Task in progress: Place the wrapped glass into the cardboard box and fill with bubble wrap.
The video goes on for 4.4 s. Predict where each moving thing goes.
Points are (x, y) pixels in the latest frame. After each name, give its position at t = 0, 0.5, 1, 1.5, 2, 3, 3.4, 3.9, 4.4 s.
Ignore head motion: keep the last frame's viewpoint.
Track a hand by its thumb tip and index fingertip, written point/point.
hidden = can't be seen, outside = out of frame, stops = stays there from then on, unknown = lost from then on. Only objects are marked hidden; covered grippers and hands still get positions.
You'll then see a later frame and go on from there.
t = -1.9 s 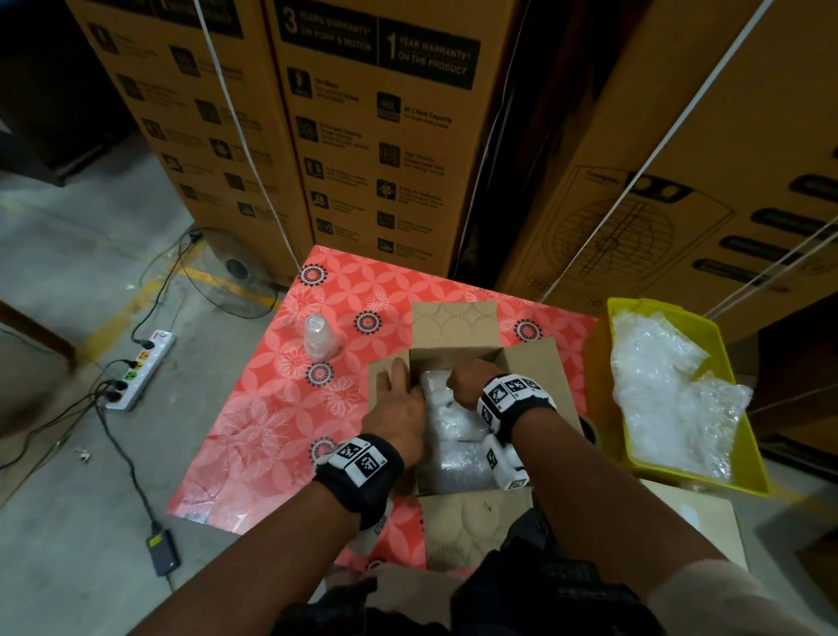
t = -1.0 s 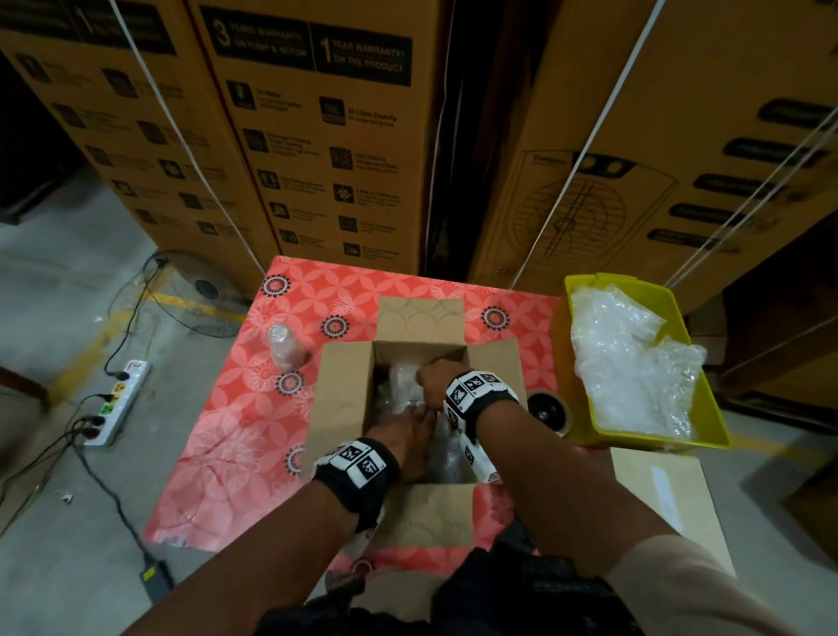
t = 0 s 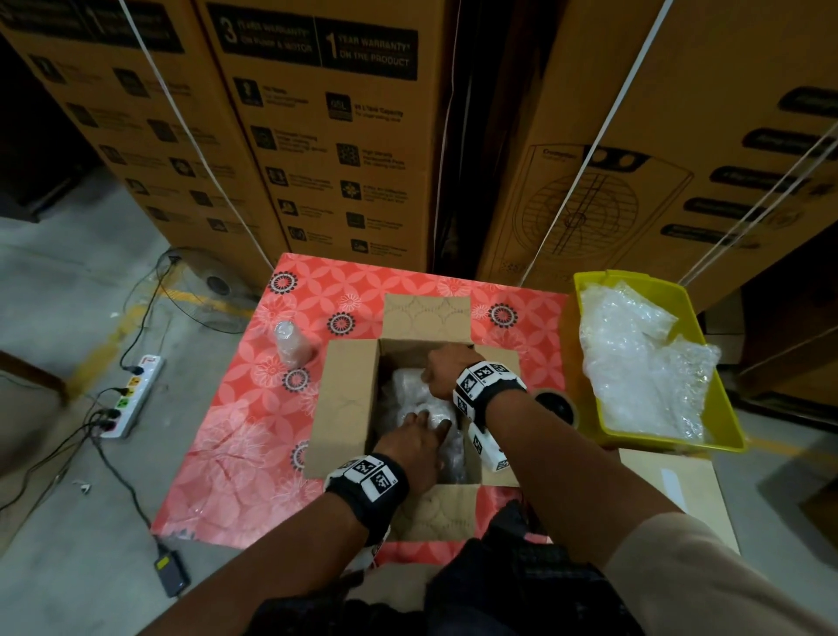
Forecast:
large bubble wrap sheet: (678, 379) (678, 379) (678, 379) (672, 367) (675, 339) (466, 326) (413, 377) (430, 392) (424, 404)
left hand: (434, 460)/(446, 417) (444, 438)/(440, 393) (509, 396)/(501, 333) (573, 406)/(569, 356) (653, 324)/(625, 329) (405, 358)/(424, 354) (401, 364)/(378, 350) (403, 397)/(414, 373) (414, 437)/(411, 421)
right hand: (433, 381)/(437, 386) (446, 368)/(442, 371) (568, 385)/(608, 366) (691, 369)/(683, 366) (660, 394)/(646, 356) (526, 348)/(549, 320) (445, 425)/(424, 420) (403, 456)/(408, 412) (411, 418)/(387, 376)

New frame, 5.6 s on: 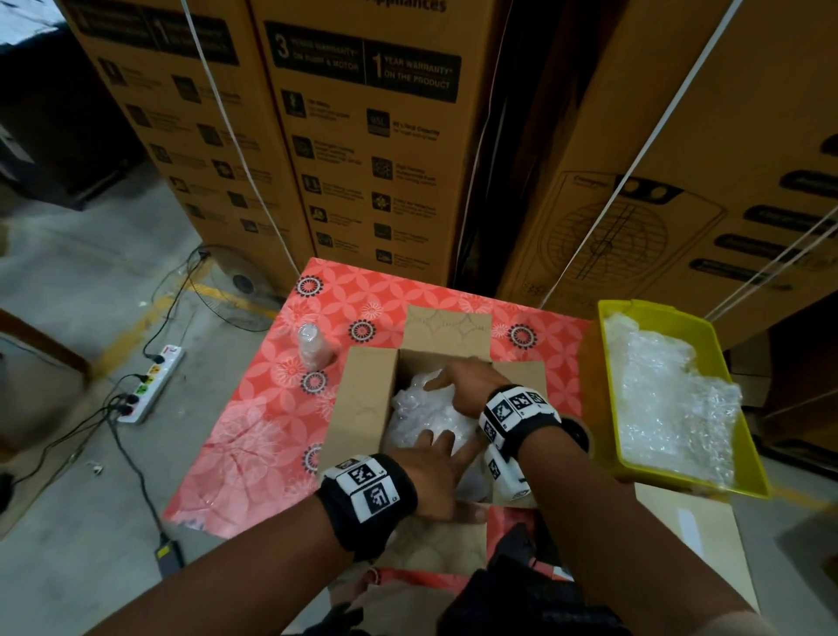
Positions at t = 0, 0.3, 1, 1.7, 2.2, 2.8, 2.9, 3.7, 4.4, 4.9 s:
bubble-wrapped glass: (313, 345) (313, 345) (313, 345) (301, 352) (345, 330) (446, 392) (444, 401) hidden hidden hidden
large bubble wrap sheet: (432, 417) (436, 419) (434, 452) (434, 452) (434, 452) (434, 452) (434, 452) (447, 429) (448, 401) (448, 401)
crumpled bubble wrap piece: (708, 422) (708, 422) (708, 422) (708, 422) (708, 422) (708, 422) (708, 422) (708, 422) (700, 410) (755, 393)
left hand: (485, 513)/(481, 438) (497, 507)/(470, 483) (450, 511)/(431, 480) (345, 464)/(351, 457) (331, 376)/(316, 350) (423, 405)/(438, 370) (420, 410)/(436, 382) (430, 416)/(433, 405) (579, 423)/(572, 390) (619, 436)/(610, 407)
right hand: (467, 391)/(427, 382) (470, 422)/(445, 414) (393, 338)/(383, 333) (303, 346)/(301, 332) (354, 317)/(354, 317) (451, 413)/(452, 378) (456, 417)/(446, 387) (475, 425)/(456, 418) (669, 418)/(732, 416) (774, 428)/(805, 409)

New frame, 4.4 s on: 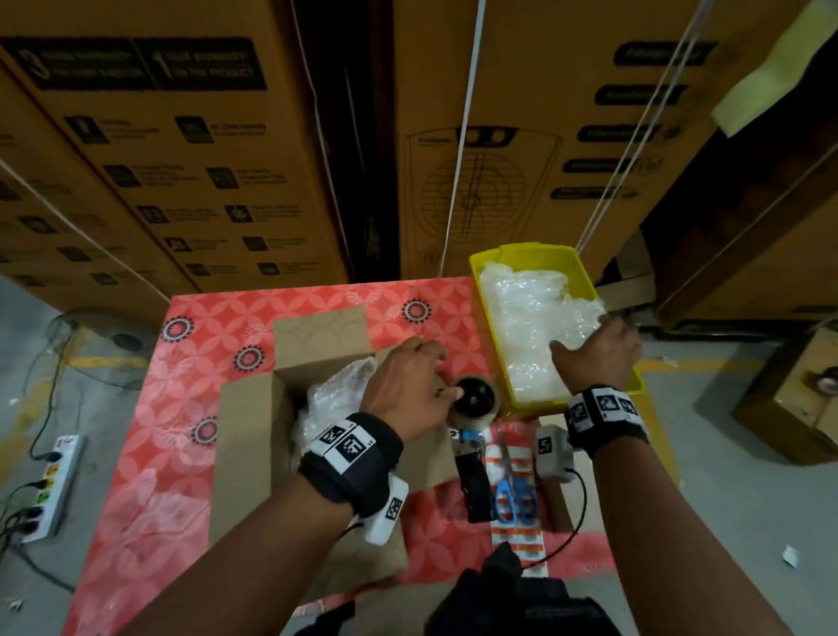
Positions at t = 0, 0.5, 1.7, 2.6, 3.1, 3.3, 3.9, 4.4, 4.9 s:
crumpled bubble wrap piece: (580, 330) (619, 301) (497, 295) (328, 423) (308, 428) (308, 431) (342, 440) (379, 414) (379, 414)
left hand: (457, 388)/(446, 357) (498, 387)/(486, 361) (437, 311)/(435, 317) (335, 480)/(324, 374) (344, 478)/(326, 377) (343, 483)/(363, 373) (351, 489)/(368, 382) (364, 427)/(382, 392) (397, 401)/(399, 357)
right hand: (549, 349)/(599, 330) (629, 330)/(649, 305) (507, 324)/(516, 283) (346, 485)/(303, 440) (324, 491)/(346, 406) (333, 488)/(351, 404) (485, 356)/(483, 350) (541, 339)/(538, 326) (534, 331)/(548, 316)

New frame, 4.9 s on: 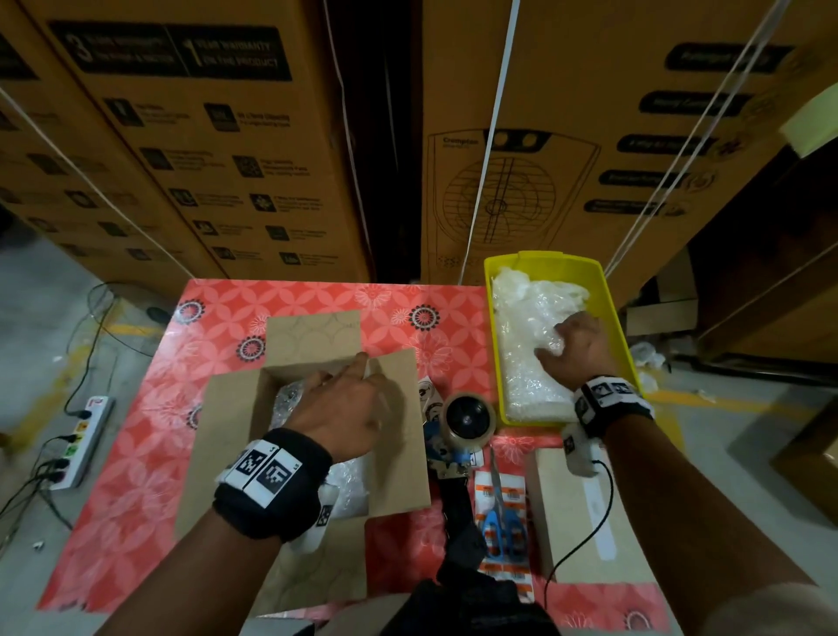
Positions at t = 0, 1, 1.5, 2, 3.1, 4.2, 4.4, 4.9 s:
bubble wrap sheet: (541, 350) (541, 350) (545, 356) (545, 349) (275, 432) (234, 442) (246, 438) (247, 454)
left hand: (375, 418)/(386, 370) (394, 425)/(395, 400) (385, 436)/(384, 414) (382, 440)/(385, 418) (310, 400)/(259, 350) (236, 429)/(189, 373) (226, 407)/(186, 357) (187, 408)/(116, 346)
right hand: (541, 355)/(559, 340) (530, 402)/(577, 363) (558, 401)/(575, 380) (538, 346)/(576, 344) (329, 405)/(338, 394) (257, 437)/(279, 404) (275, 431)/(306, 381) (282, 419)/(303, 389)

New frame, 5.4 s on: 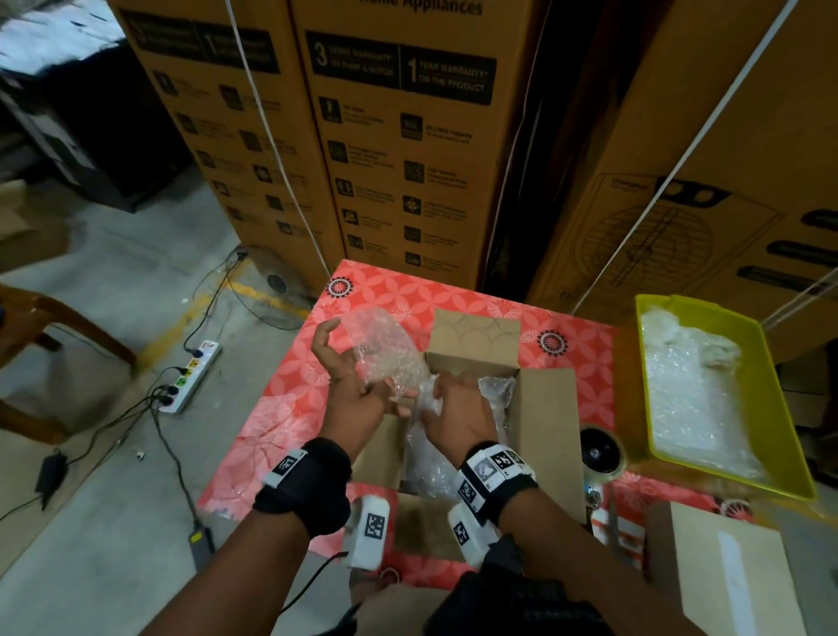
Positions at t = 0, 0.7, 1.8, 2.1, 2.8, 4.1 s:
bubble wrap sheet: (439, 426) (467, 426) (467, 433) (469, 433) (459, 424) (459, 424)
flat bubble wrap sheet: (697, 409) (697, 409) (697, 409) (697, 409) (697, 409) (746, 416)
left hand: (381, 381)/(354, 326) (442, 419)/(446, 377) (427, 431)/(425, 422) (440, 411)/(433, 413) (524, 423)/(522, 379) (555, 431)/(560, 409)
right hand: (427, 413)/(436, 398) (466, 392)/(509, 341) (503, 453)/(507, 444) (506, 452)/(498, 400) (674, 422)/(678, 397) (754, 452)/(779, 431)

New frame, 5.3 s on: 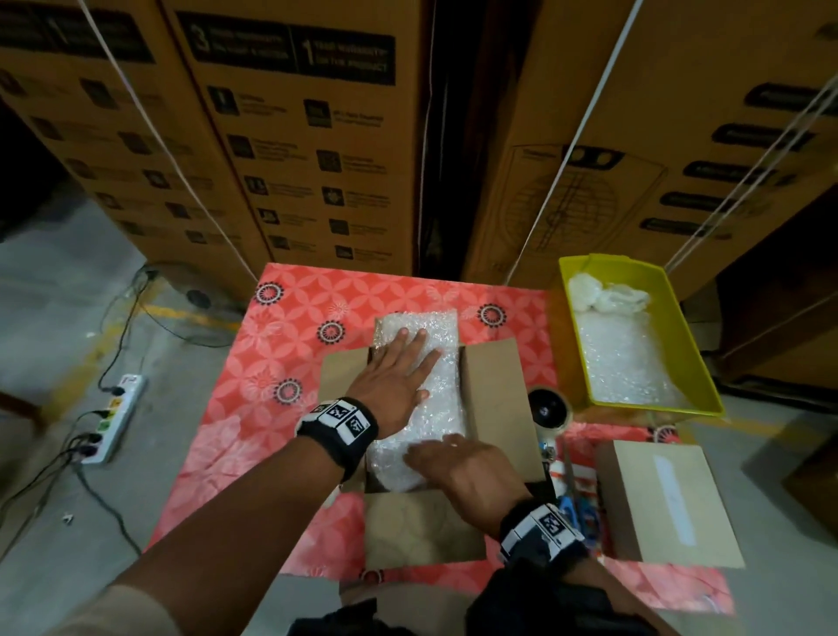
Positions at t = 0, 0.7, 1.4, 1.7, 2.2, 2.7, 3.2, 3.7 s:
small open cardboard box: (419, 422) (419, 422) (419, 422) (417, 420) (418, 422) (418, 420) (422, 418) (398, 419)
flat bubble wrap sheet: (418, 400) (432, 421) (429, 427) (413, 428) stops
left hand: (424, 389)/(435, 344) (443, 400)/(421, 372) (396, 381)/(415, 335) (400, 369)/(381, 295) (376, 350)/(398, 331) (404, 420)/(407, 378) (401, 426)/(404, 379) (376, 414)/(352, 352)
right hand: (441, 497)/(412, 476) (427, 490)/(408, 470) (430, 508)/(404, 478) (382, 518)/(391, 488) (423, 554)/(407, 510) (432, 442)/(449, 404) (532, 401)/(521, 403) (436, 432)/(434, 384)

